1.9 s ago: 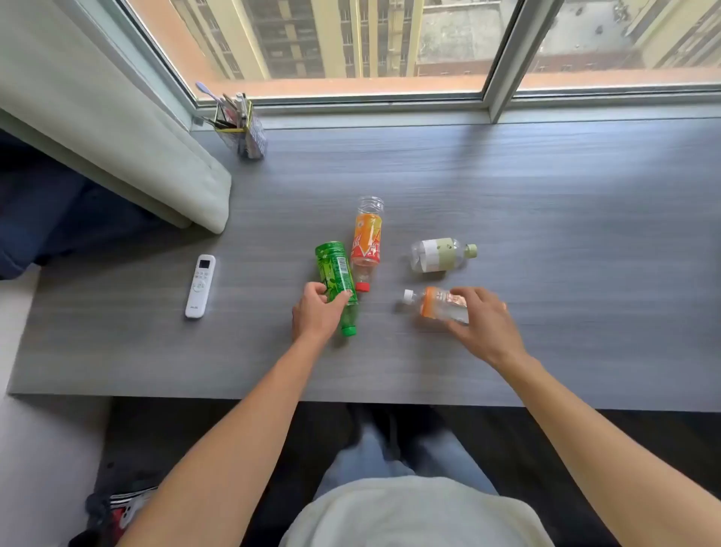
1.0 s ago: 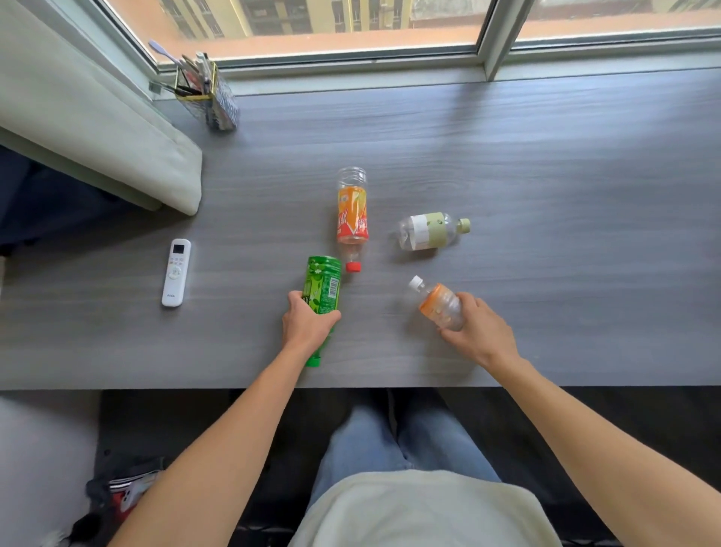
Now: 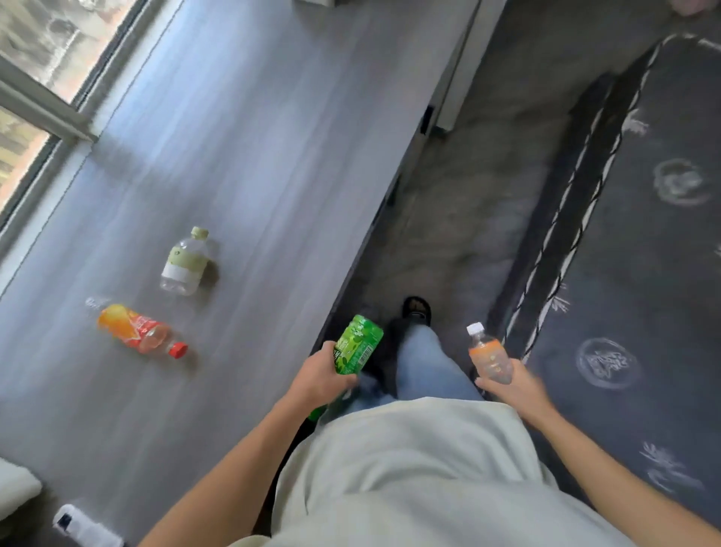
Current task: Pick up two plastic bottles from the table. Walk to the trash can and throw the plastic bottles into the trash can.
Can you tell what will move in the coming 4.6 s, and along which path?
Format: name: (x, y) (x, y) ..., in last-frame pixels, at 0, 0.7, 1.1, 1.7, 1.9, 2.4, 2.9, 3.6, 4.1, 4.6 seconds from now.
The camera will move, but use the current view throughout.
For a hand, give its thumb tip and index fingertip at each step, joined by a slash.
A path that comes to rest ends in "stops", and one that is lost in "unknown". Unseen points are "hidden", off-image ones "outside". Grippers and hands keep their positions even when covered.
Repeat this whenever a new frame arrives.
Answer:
green plastic bottle: (347, 359) (443, 242) (462, 177) (588, 18) (587, 2) outside outside outside outside outside
clear bottle with white cap and orange label: (495, 367) (612, 301) (655, 187) (718, 119) outside outside outside outside outside outside
left hand: (359, 380)/(342, 355) (447, 260)/(431, 241) (469, 192)/(449, 182) (597, 28)/(573, 23) (597, 13)/(571, 7) outside outside outside outside outside
right hand: (476, 383)/(492, 376) (593, 294)/(604, 303) (638, 179)/(644, 190) (706, 119)/(706, 126) (720, 69)/outside outside outside outside outside outside

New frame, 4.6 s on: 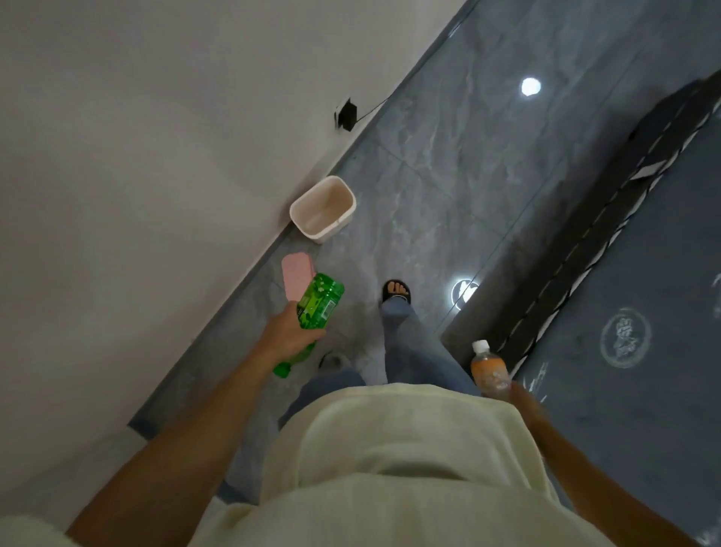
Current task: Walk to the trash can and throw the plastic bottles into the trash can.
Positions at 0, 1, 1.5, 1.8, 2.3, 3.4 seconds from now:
green plastic bottle: (312, 316) (301, 269) (302, 220) (305, 209) (311, 204) (330, 212)
clear bottle with white cap and orange label: (493, 381) (367, 203) (324, 208) hidden hidden hidden
left hand: (325, 334)/(309, 314) (315, 275)/(299, 273) (314, 220)/(301, 220) (315, 211)/(300, 204) (320, 210)/(306, 200) (335, 220)/(328, 209)
right hand: (479, 378)/(482, 386) (362, 219)/(370, 199) (330, 214)/(324, 200) (328, 220)/(322, 210) (324, 219)/(329, 218) (352, 212)/(339, 212)

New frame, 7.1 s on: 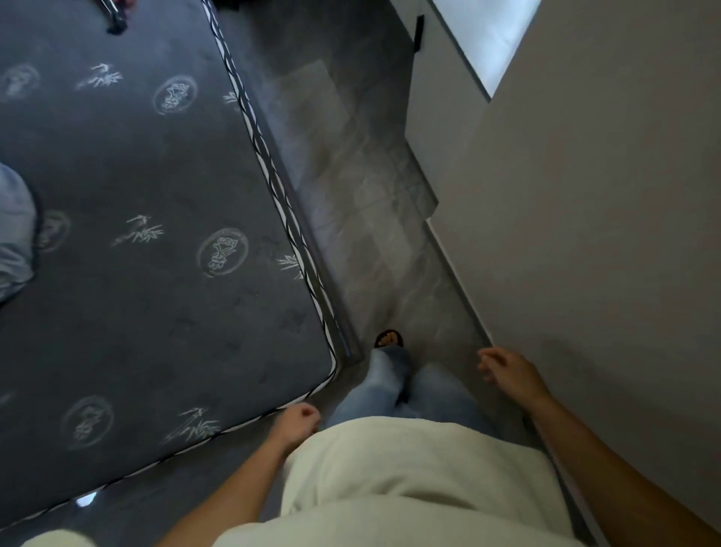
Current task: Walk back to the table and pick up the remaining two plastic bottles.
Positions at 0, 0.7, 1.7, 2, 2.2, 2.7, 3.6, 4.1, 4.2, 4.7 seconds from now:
left hand: (316, 420)/(322, 425) (320, 225)/(325, 229) (258, 26)/(262, 33) outside outside/(249, 5) outside outside outside outside outside
right hand: (486, 360)/(478, 358) (466, 221)/(465, 228) unknown

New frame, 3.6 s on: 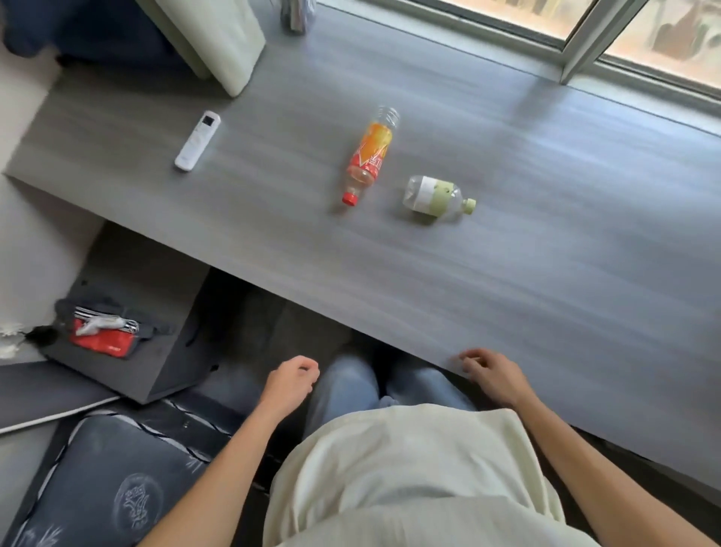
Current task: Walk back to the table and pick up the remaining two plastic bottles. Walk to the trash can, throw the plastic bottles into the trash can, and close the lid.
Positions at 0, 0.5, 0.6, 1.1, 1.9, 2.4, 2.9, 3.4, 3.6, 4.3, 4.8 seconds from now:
bottle with red cap and orange-red label: (371, 155) (371, 155) (371, 155) (370, 165) (332, 291) (455, 412) (501, 439) (609, 487) outside outside outside
short clear bottle with pale green and white label: (435, 197) (435, 197) (435, 197) (433, 198) (454, 400) outside outside outside outside outside outside
left hand: (314, 372)/(320, 375) (364, 168)/(355, 161) (376, 151)/(360, 140) (382, 173)/(360, 156) (333, 309)/(343, 285) (447, 434)/(466, 411) (495, 463)/(510, 442) (615, 518)/(621, 486) outside outside outside
right hand: (467, 365)/(458, 363) (431, 209)/(445, 172) (425, 205)/(439, 167) (418, 209)/(437, 191) (432, 387)/(451, 394) (372, 546)/outside outside outside outside outside outside

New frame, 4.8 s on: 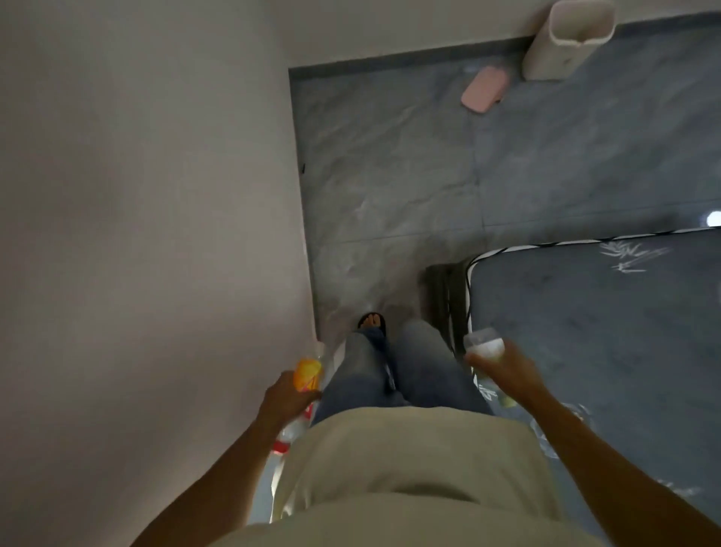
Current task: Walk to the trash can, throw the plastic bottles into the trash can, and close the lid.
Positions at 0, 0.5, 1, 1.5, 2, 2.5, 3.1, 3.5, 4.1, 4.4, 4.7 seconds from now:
bottle with red cap and orange-red label: (303, 389) (379, 177) (366, 120) outside outside outside outside outside (578, 28) (547, 33) (568, 22)
short clear bottle with pale green and white label: (488, 355) (528, 298) (561, 134) (594, 161) (696, 128) outside outside outside (595, 17) (582, 31) (576, 33)
left hand: (322, 395)/(302, 384) (391, 193)/(374, 185) (379, 138)/(362, 136) outside outside outside outside outside (575, 34)/(573, 18) (569, 39)/(565, 29) (565, 35)/(562, 28)
right hand: (466, 355)/(484, 352) (508, 286)/(519, 303) (555, 92)/(569, 115) (591, 122)/(593, 140) (708, 81)/(702, 112) outside outside outside (600, 10)/outside (587, 27)/(590, 8) (582, 30)/(585, 10)

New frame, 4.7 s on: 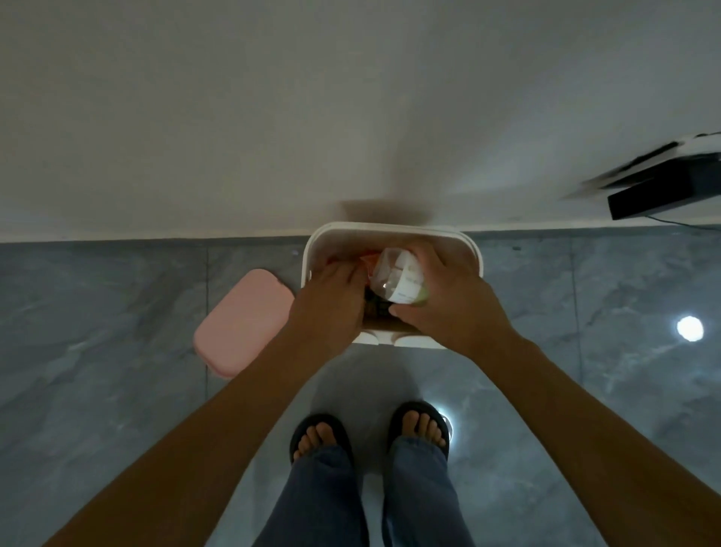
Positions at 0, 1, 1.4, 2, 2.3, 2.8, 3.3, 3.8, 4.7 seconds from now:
short clear bottle with pale green and white label: (404, 277) (400, 302) (400, 302) (400, 302) (400, 302) (400, 302) hidden hidden hidden
pink trash can lid: (244, 323) (244, 323) (244, 323) (233, 350) (204, 366) (322, 263) (434, 259) (405, 281) (394, 281)
left hand: (360, 296)/(364, 265) (317, 348)/(301, 301) (255, 382)/(245, 361) (228, 411)/(231, 397) (160, 470)/(184, 433) (316, 374)/(334, 311) (350, 334)/(337, 330) (338, 301)/(335, 281) (325, 309)/(309, 286)
right hand: (392, 307)/(407, 248) (354, 324)/(340, 293) (271, 358)/(256, 331) (256, 384)/(258, 373) (206, 444)/(203, 417) (334, 393)/(349, 353) (443, 334)/(435, 299) (390, 344)/(386, 338) (385, 341)/(388, 340)

